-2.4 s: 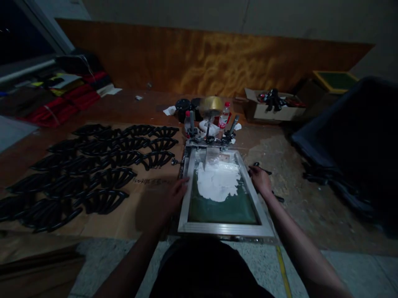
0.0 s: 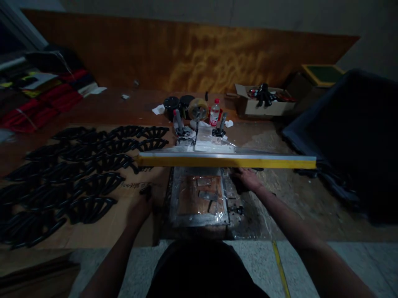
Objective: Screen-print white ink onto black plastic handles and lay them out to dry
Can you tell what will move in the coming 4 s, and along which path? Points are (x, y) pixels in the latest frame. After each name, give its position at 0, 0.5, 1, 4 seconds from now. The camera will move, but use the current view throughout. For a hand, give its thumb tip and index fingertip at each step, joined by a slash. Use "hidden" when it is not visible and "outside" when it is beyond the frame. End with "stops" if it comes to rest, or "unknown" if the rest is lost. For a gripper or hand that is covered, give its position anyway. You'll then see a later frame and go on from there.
aluminium screen-printing frame with green mesh: (221, 157) (228, 153) (210, 189) (213, 188)
black plastic handle: (238, 177) (200, 190) hidden (136, 202)
left hand: (151, 197)/(148, 198) (161, 150)/(172, 150) (179, 191)/(177, 182) (171, 184)/(176, 180)
right hand: (239, 175)/(234, 174) (208, 193)/(199, 189) (223, 164)/(223, 154) (233, 168)/(230, 164)

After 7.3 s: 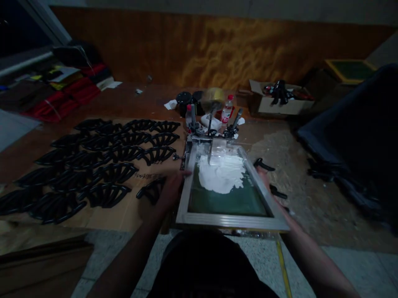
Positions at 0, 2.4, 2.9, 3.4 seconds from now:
aluminium screen-printing frame with green mesh: (225, 184) (240, 152) (240, 152) (224, 185)
black plastic handle: hidden (261, 179) (213, 184) hidden
right hand: (242, 173)/(237, 170) (262, 182)/(262, 183) (217, 184)/(211, 183) (249, 166)/(244, 165)

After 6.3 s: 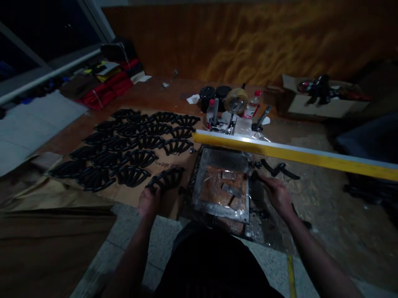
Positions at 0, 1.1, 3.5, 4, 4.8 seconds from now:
aluminium screen-printing frame with green mesh: (274, 149) (274, 149) (241, 187) (231, 186) (234, 187)
ink-covered squeegee: (243, 127) (243, 127) (243, 127) (227, 173) (233, 155)
fanned bunch of black plastic handles: (167, 180) (138, 157) (171, 163) stops
black plastic handle: (258, 179) (223, 181) hidden hidden hidden
left hand: (163, 188)/(157, 187) (114, 170)/(135, 157) (205, 164)/(208, 167) (206, 182)/(205, 172) (205, 177)/(205, 169)
right hand: (264, 185)/(260, 178) (231, 188)/(225, 181) (287, 165)/(284, 164) (234, 181)/(230, 179) (234, 158)/(234, 144)

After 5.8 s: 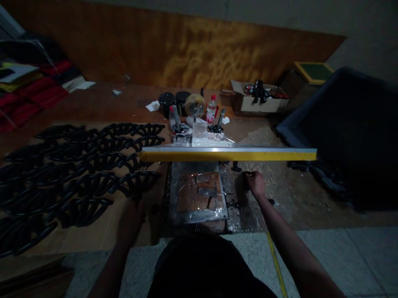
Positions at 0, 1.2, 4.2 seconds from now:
aluminium screen-printing frame with green mesh: (221, 151) (207, 185) (214, 181)
black plastic handle: (136, 203) (136, 212) (136, 212)
black plastic handle: (247, 180) hidden (127, 217)
left hand: (145, 200)/(145, 200) (178, 192)/(175, 182) (168, 178)/(176, 177)
right hand: (245, 174)/(245, 175) (214, 160)/(215, 148) (231, 165)/(228, 169)

